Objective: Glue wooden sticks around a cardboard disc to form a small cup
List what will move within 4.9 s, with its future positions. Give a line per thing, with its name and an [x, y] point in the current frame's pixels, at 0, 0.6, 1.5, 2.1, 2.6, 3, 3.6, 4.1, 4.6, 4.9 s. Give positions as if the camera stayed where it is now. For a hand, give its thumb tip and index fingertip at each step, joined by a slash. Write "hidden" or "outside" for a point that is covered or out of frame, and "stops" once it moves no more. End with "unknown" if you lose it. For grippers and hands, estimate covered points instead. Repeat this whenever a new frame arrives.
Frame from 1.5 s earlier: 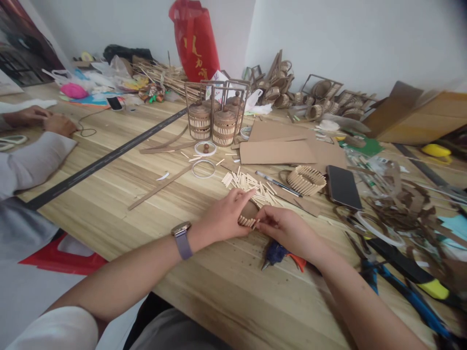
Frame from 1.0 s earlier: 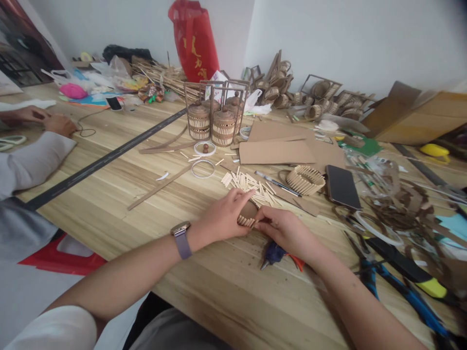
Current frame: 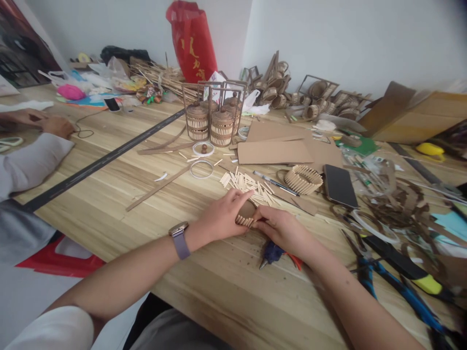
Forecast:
blue hot glue gun: [275, 252] [287, 245] [297, 238] [299, 237] [291, 240] [289, 240] [289, 240] [289, 239] [302, 234] [290, 242]
right hand: [255, 222]/[255, 228] [294, 238]/[301, 245] [304, 252]/[300, 243] [284, 244]/[281, 241] [279, 246]/[284, 246] [278, 246]/[283, 248] [277, 245]/[281, 245] [277, 245]/[281, 243] [289, 243]/[289, 245] [291, 237]/[301, 252]

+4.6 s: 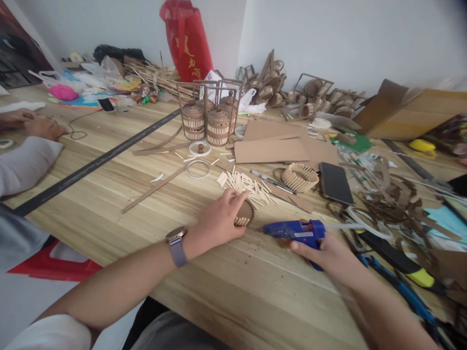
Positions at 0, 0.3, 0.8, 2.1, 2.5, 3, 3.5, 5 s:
blue hot glue gun: [298, 232] [285, 241] [272, 245] [272, 245] [272, 245] [272, 245] [272, 245] [301, 229]
short wooden stick: hidden hidden [255, 203] [249, 222] [248, 221] [248, 222] [249, 221] hidden
right hand: [286, 241]/[286, 243] [289, 235]/[298, 250] [263, 201]/[259, 202] [256, 226]/[255, 227] [257, 225]/[257, 228] [255, 225]/[257, 228] [254, 225]/[253, 226] [287, 238]/[288, 237]

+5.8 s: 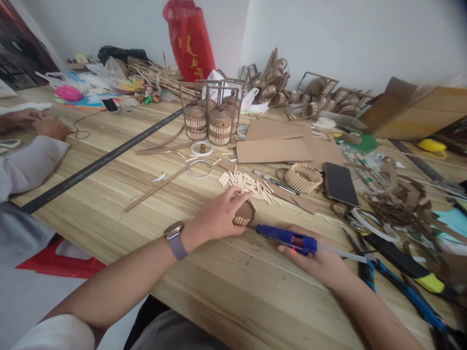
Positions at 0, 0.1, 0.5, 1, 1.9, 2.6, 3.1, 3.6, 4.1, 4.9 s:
right hand: [278, 244]/[282, 243] [277, 244]/[282, 245] [277, 244]/[282, 245] [276, 243]/[282, 245] [275, 243]/[286, 248] [289, 247]/[292, 257] [288, 219]/[291, 225] [259, 199]/[253, 199] [254, 198]/[253, 198] [263, 205]/[256, 200]

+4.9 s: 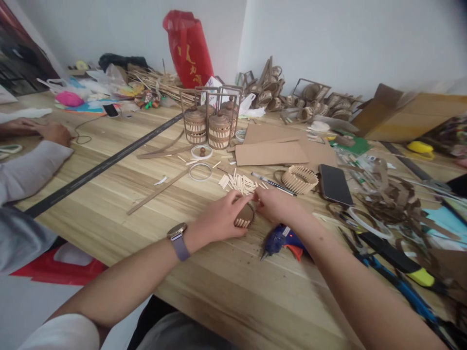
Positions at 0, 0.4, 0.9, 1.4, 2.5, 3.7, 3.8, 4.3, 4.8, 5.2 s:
blue hot glue gun: [283, 239] [283, 239] [283, 239] [283, 239] [283, 239] [283, 239] [283, 239] [287, 238] [298, 226] [296, 232]
short wooden stick: hidden [259, 213] [253, 225] [252, 226] [248, 224] hidden hidden hidden hidden hidden
right hand: [262, 206]/[255, 201] [265, 205]/[262, 209] [259, 224]/[254, 226] [259, 224]/[253, 223] [253, 224]/[248, 225] [296, 231]/[297, 234] [298, 237]/[299, 237] [298, 248]/[298, 246] [301, 239]/[298, 231] [283, 241]/[285, 242]

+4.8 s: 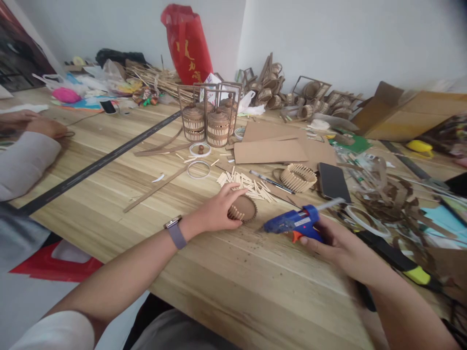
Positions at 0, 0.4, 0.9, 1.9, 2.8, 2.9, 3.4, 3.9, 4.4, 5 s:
blue hot glue gun: [296, 224] [293, 230] [284, 235] [281, 236] [281, 236] [281, 236] [281, 237] [288, 235] [282, 246] [277, 245]
left hand: [239, 223]/[250, 191] [239, 223]/[251, 193] [241, 224]/[243, 218] [240, 225]/[247, 208] stops
right hand: [298, 237]/[296, 229] [280, 239]/[283, 240] [274, 243]/[275, 238] [272, 243]/[277, 243] [272, 244]/[279, 243] [271, 243]/[278, 243] [271, 243]/[280, 244] [275, 238]/[280, 235] [287, 245]/[287, 253] [273, 197]/[271, 202]

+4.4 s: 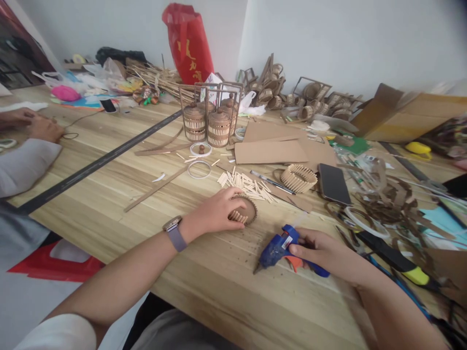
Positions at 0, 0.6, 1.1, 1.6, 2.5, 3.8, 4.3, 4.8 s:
short wooden stick: hidden hidden [272, 199] [258, 206] [251, 219] [248, 222] [247, 222] hidden
left hand: [242, 227]/[245, 210] [242, 228]/[246, 211] [243, 229]/[245, 211] [242, 229]/[247, 209] [242, 227]/[249, 209] [243, 228]/[248, 209] [243, 227]/[250, 208] [244, 227]/[254, 199]
right hand: [288, 246]/[288, 254] [273, 198]/[271, 202] [276, 201]/[275, 204] [263, 212]/[253, 201] [251, 222]/[248, 226] [252, 221]/[250, 228] [249, 221]/[243, 222] [248, 221]/[252, 227]

